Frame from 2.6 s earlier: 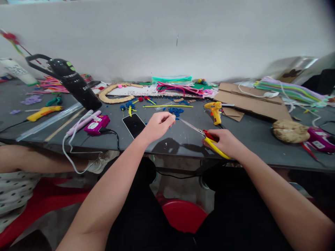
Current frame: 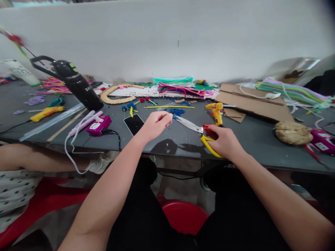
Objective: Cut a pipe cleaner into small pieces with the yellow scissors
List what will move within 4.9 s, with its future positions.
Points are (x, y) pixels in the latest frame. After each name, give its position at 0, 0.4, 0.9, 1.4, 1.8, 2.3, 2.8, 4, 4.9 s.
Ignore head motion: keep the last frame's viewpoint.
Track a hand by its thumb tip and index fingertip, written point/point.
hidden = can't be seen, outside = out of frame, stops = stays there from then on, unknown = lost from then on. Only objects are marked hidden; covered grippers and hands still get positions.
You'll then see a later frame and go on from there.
yellow and red handled scissors: (204, 132) (204, 133) (204, 133) (205, 133) (205, 134) (207, 133) (202, 137) (212, 137) (208, 134)
short blue pipe cleaner piece: (174, 117) (175, 117) (175, 117) (174, 117) (150, 126) hidden hidden hidden hidden
left hand: (174, 115)/(168, 126) (175, 115)/(169, 126) (175, 116)/(170, 126) (172, 115)/(168, 124) (150, 122)/(147, 128) (149, 114)/(146, 118) (165, 116)/(164, 115) (179, 114)/(178, 113) (176, 120)/(173, 123)
right hand: (205, 139)/(205, 135) (205, 139)/(207, 137) (205, 140)/(209, 139) (204, 138)/(212, 140) (206, 140)/(213, 140) (206, 139)/(214, 139) (201, 141)/(207, 141) (212, 142)/(218, 143) (206, 140)/(214, 140)

